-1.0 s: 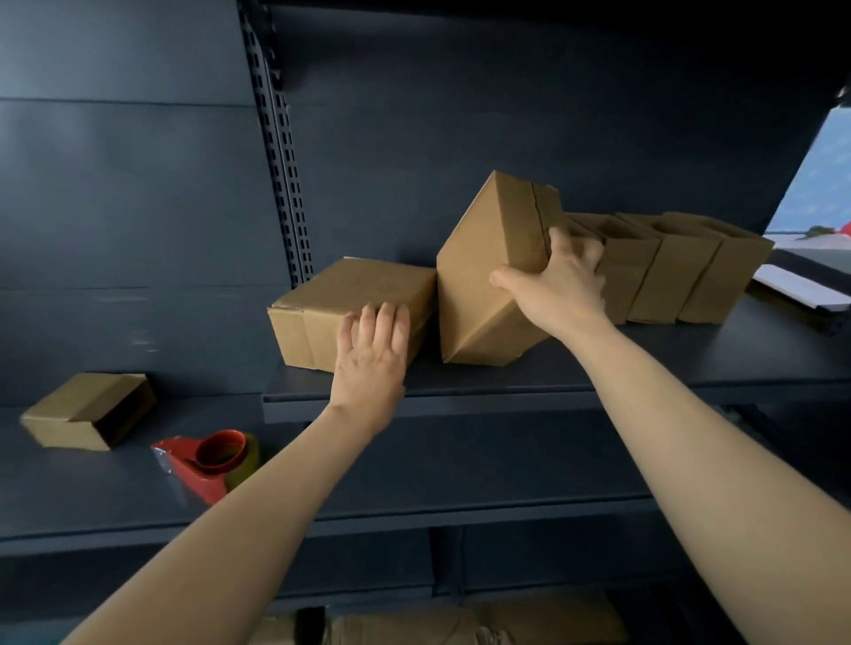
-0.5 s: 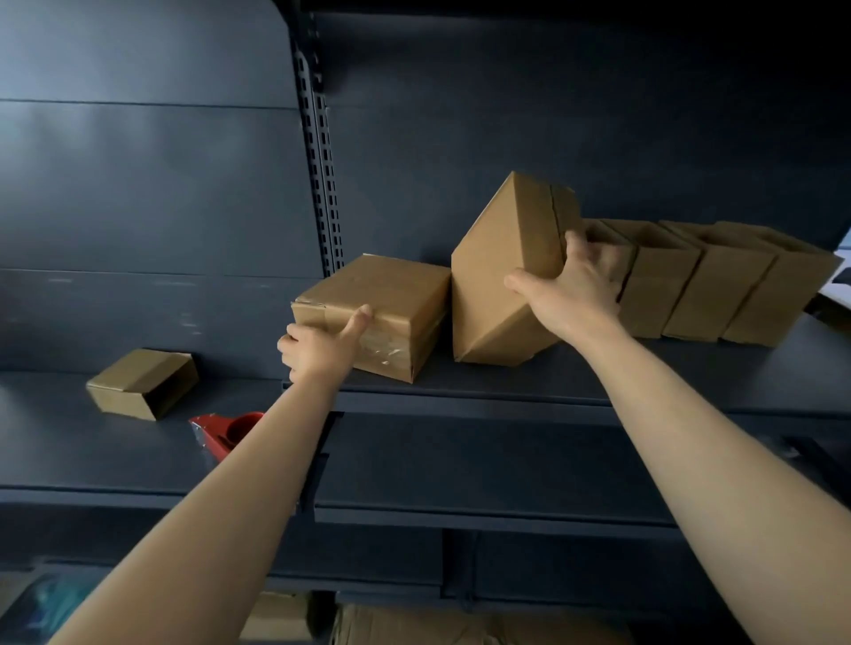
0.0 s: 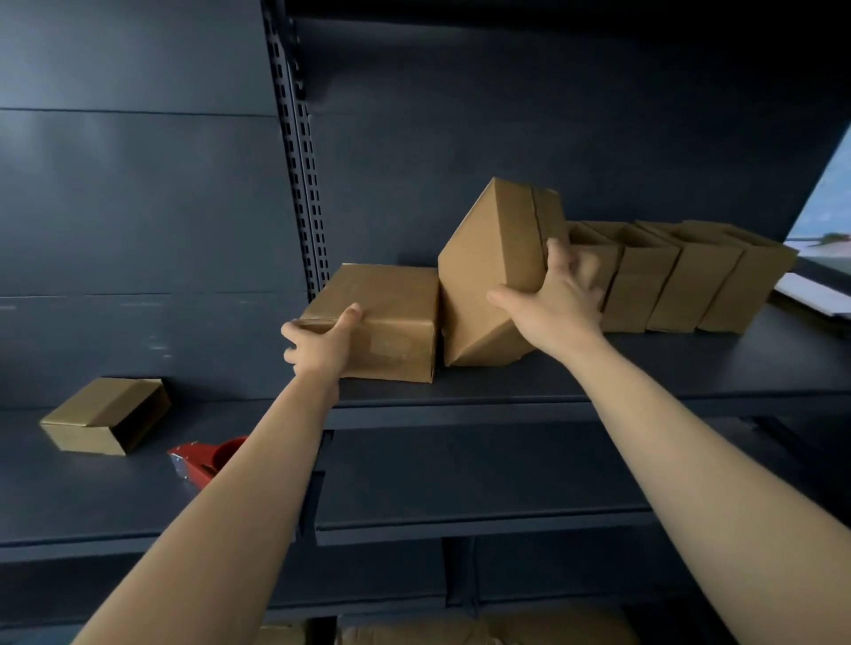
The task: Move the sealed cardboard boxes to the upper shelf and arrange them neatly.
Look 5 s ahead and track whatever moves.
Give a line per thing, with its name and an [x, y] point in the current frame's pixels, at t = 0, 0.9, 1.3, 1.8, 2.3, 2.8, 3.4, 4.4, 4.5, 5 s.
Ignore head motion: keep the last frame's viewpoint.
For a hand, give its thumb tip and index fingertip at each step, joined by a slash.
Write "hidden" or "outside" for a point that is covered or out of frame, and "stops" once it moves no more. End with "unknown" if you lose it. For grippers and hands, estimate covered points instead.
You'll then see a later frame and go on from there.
large brown cardboard box: [375, 321] [348, 310] [360, 314] [365, 309] [409, 305] [419, 289] [411, 288] [476, 279] stops
large brown cardboard box: [497, 271] [484, 269] [478, 296] [498, 299] [497, 286] [514, 276] [522, 269] [394, 283] [394, 283] hidden
left hand: [354, 303]/[303, 325] [367, 280]/[352, 279] [395, 289]/[379, 280] [425, 326]/[352, 254] [430, 311]/[377, 255] [426, 289]/[414, 258] [428, 274]/[408, 243] outside outside outside
right hand: [489, 288]/[551, 240] [544, 257]/[536, 274] [531, 328]/[511, 331] [491, 289]/[549, 271] [522, 298]/[530, 284] [554, 285]/[550, 289] [535, 260]/[560, 228] [97, 312]/[100, 236] [79, 318]/[76, 247] [67, 346]/[62, 294]

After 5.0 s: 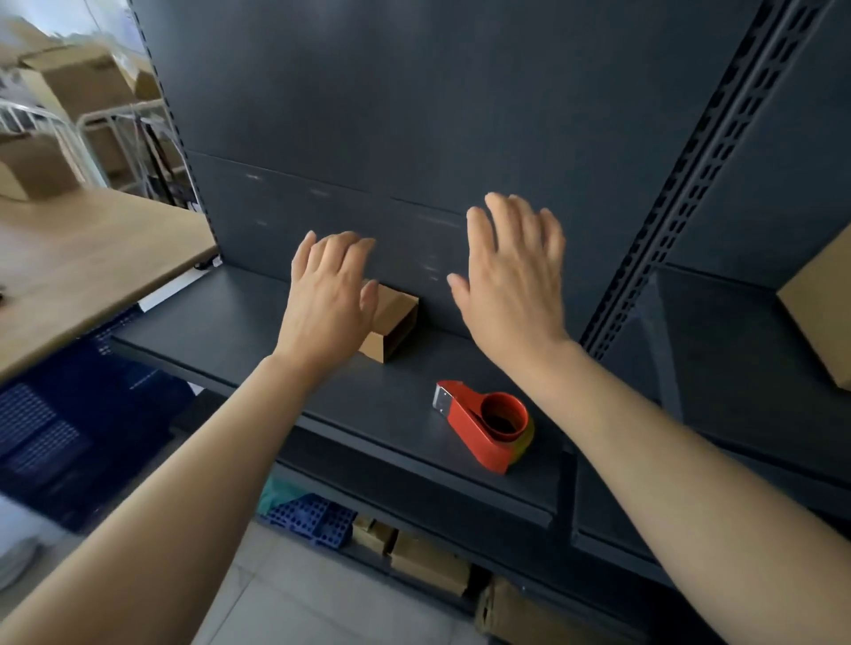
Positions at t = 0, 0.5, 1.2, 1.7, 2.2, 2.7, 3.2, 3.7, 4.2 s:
small brown cardboard box: [387, 321] [387, 321] [374, 315] [369, 327] [371, 333] [373, 338] [374, 336] [380, 338] [392, 295]
left hand: [364, 284]/[362, 244] [360, 313]/[353, 286] [362, 343]/[372, 312] [367, 338]/[357, 314] [373, 337]/[371, 328] [368, 330]/[334, 331] [393, 360]/[370, 314] [369, 366]/[406, 354] [369, 312]/[378, 310]
right hand: [460, 277]/[482, 218] [420, 304]/[427, 274] [414, 326]/[423, 293] [413, 331]/[419, 300] [419, 343]/[426, 312] [415, 345]/[421, 315] [414, 342]/[424, 311] [426, 344]/[435, 312] [436, 319]/[448, 282]

